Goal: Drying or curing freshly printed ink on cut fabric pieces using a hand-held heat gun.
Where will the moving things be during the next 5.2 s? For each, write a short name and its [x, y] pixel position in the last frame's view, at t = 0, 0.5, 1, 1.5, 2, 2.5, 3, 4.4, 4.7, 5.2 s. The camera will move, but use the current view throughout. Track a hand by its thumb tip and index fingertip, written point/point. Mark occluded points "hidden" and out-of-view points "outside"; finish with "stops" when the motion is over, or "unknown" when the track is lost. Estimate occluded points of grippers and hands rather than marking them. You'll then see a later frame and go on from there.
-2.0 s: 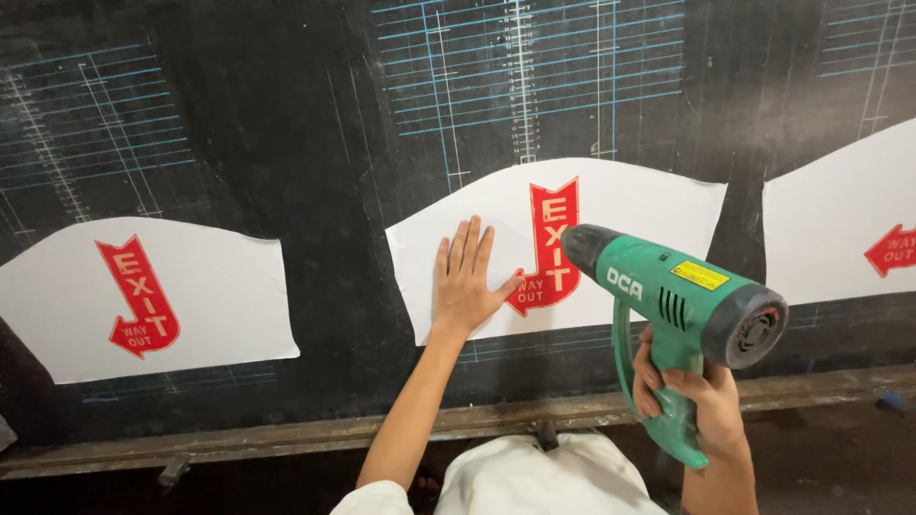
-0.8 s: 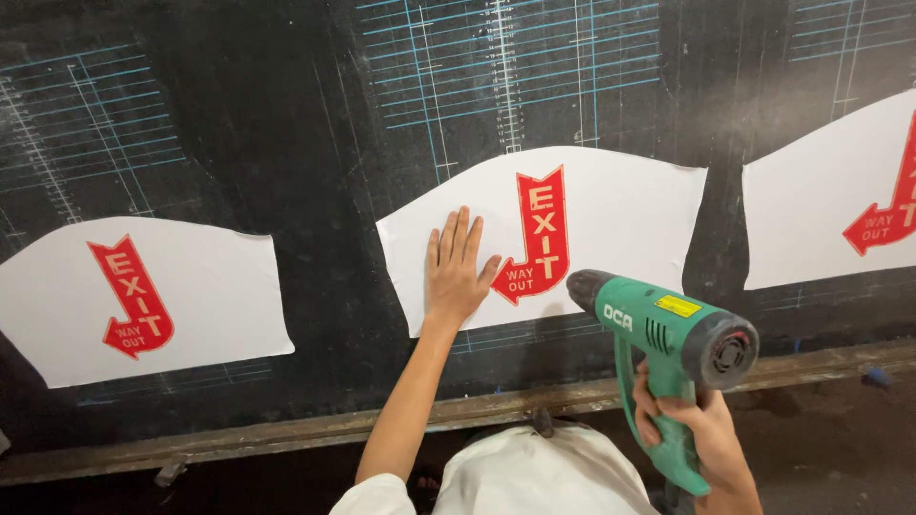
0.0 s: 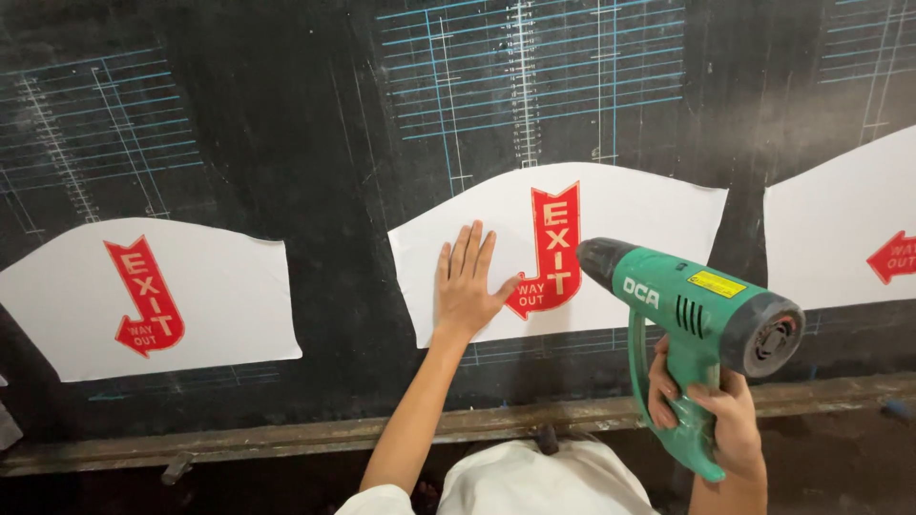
green DCA heat gun: [693, 315] [703, 280] [709, 265] [717, 286] [706, 321] [683, 359] [617, 387] [654, 376] [664, 350] [671, 306]
left hand: [518, 280]/[491, 235] [527, 295]/[492, 236] [524, 293]/[491, 236] [524, 288]/[490, 236] [526, 290]/[492, 236] [519, 286]/[493, 236] [514, 282]/[496, 237] [525, 272]/[486, 229] [530, 262]/[499, 217] [528, 200]/[493, 151]
right hand: [692, 389]/[662, 345] [690, 352]/[664, 311] [697, 340]/[664, 300] [708, 360]/[676, 316] [704, 396]/[674, 354] [686, 430]/[660, 391] [633, 453]/[608, 415] [656, 447]/[636, 410] [663, 417]/[643, 386] [663, 373]/[643, 335]

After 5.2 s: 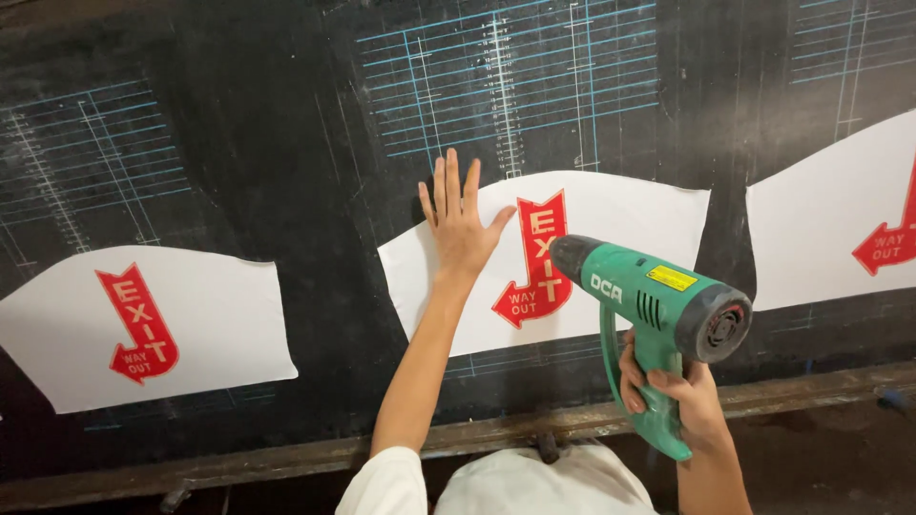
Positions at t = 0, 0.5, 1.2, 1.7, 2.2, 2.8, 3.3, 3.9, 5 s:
green DCA heat gun: [654, 309] [661, 274] [677, 304] [683, 344] [669, 366] [651, 376] [676, 341] [676, 313] [682, 286]
left hand: [513, 209]/[476, 164] [507, 220]/[482, 181] [518, 318]/[511, 280] [534, 352]/[535, 312] [536, 349]/[531, 307] [527, 334]/[517, 299] [546, 332]/[541, 292] [547, 335]/[548, 298] [545, 333]/[548, 297]
right hand: [647, 376]/[629, 338] [651, 343]/[630, 309] [674, 372]/[648, 337] [692, 410]/[661, 379] [683, 431]/[652, 403] [664, 439]/[636, 416] [680, 410]/[651, 377] [673, 382]/[648, 350] [680, 354]/[650, 318]

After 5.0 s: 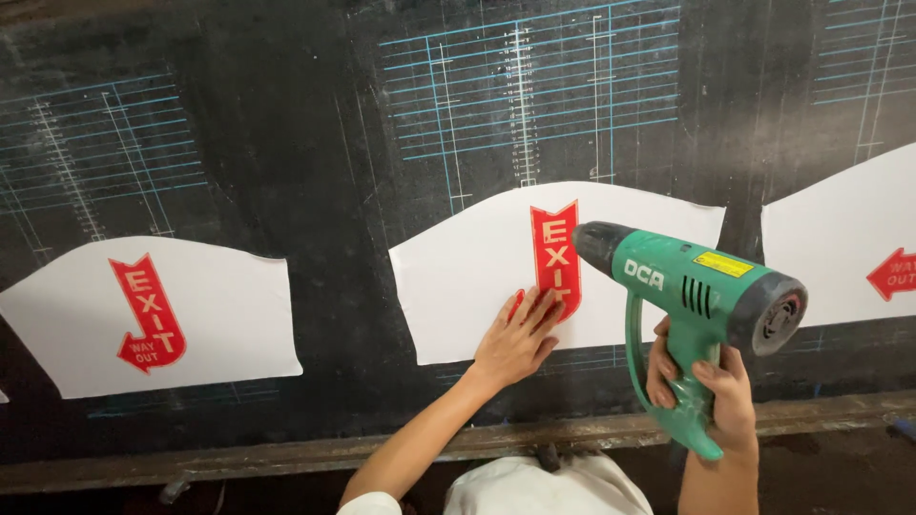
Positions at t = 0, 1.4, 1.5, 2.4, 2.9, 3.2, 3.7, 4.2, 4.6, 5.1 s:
green DCA heat gun: [697, 296] [684, 316] [684, 311] [678, 279] [666, 300] [662, 317] [672, 349] [691, 321] [687, 321] [682, 345]
left hand: [554, 340]/[559, 303] [553, 341]/[557, 304] [554, 342]/[558, 305] [553, 341]/[559, 305] [554, 341]/[560, 306] [554, 342]/[556, 303] [545, 333]/[536, 298] [548, 334]/[543, 296] [547, 334]/[537, 295] [549, 333]/[535, 291]
right hand: [694, 364]/[663, 327] [679, 382]/[655, 350] [679, 378]/[655, 345] [671, 344]/[644, 310] [665, 367]/[636, 331] [666, 385]/[638, 351] [685, 410]/[651, 385] [691, 387]/[661, 353] [680, 391]/[655, 350] [681, 416]/[655, 379]

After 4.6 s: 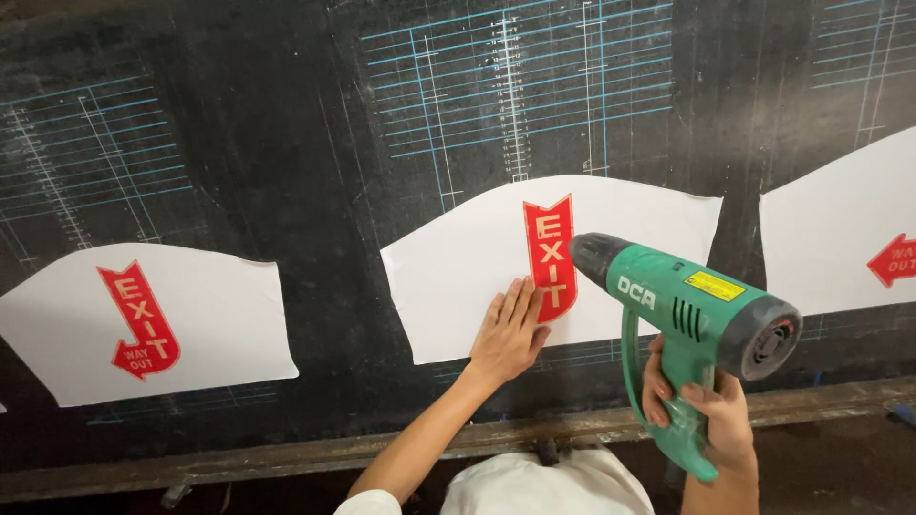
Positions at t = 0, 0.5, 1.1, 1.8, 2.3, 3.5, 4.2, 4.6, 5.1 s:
green DCA heat gun: [690, 316] [685, 340] [668, 362] [617, 370] [643, 357] [680, 325] [690, 308] [693, 291] [691, 290]
left hand: [546, 330]/[535, 290] [549, 329]/[533, 286] [547, 326]/[528, 283] [504, 305]/[487, 273] [508, 307]/[488, 273] [538, 316]/[531, 277] stops
right hand: [684, 389]/[657, 346] [686, 413]/[658, 374] [672, 435]/[647, 399] [633, 442]/[606, 412] [647, 435]/[621, 393] [681, 406]/[653, 363] [684, 390]/[657, 344] [680, 372]/[657, 323] [677, 373]/[657, 324]

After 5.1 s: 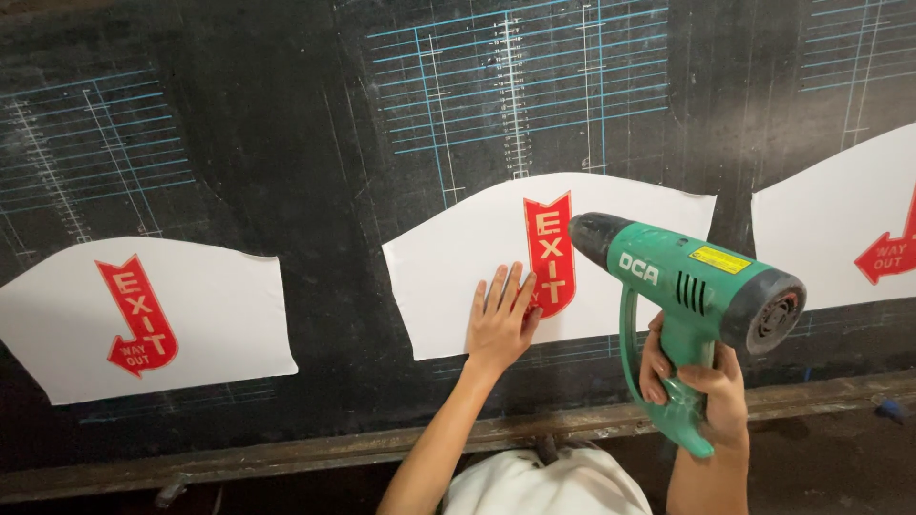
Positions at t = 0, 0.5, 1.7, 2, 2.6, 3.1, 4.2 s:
green DCA heat gun: [691, 289] [699, 323] [660, 369] [675, 357] [689, 325] [693, 295] [703, 284]
left hand: [535, 311]/[529, 275] [538, 311]/[532, 276] [535, 310]/[527, 277] [548, 328]/[546, 291] [555, 339]/[557, 299] stops
right hand: [678, 371]/[657, 323] [696, 403]/[666, 356] [676, 446]/[641, 411] [686, 437]/[652, 396] [692, 410]/[661, 365] [690, 379]/[662, 336] [695, 367]/[669, 320]

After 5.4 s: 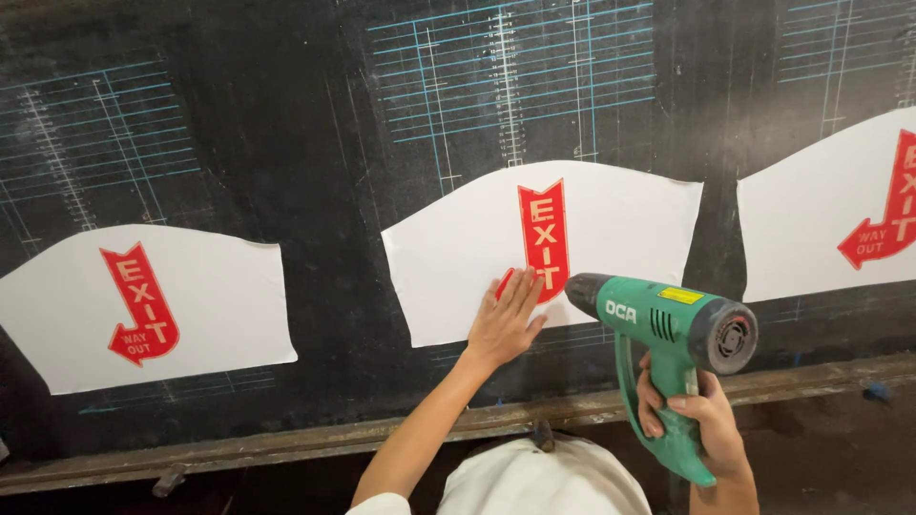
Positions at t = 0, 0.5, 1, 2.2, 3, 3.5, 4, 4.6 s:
green DCA heat gun: [666, 325] [629, 342] [642, 324] [674, 250] [683, 250] [681, 256] [668, 314] [665, 342]
left hand: [542, 317]/[536, 279] [494, 276]/[487, 244] [506, 278]/[504, 246] [543, 257]/[535, 212] [552, 272]/[536, 215] [553, 273]/[533, 211] [539, 254]/[524, 210] [542, 256]/[525, 212]
right hand: [675, 399]/[646, 363] [645, 416]/[616, 384] [649, 400]/[619, 366] [670, 331]/[643, 289] [673, 331]/[650, 287] [672, 337]/[650, 293] [668, 388]/[644, 348] [673, 421]/[643, 382]

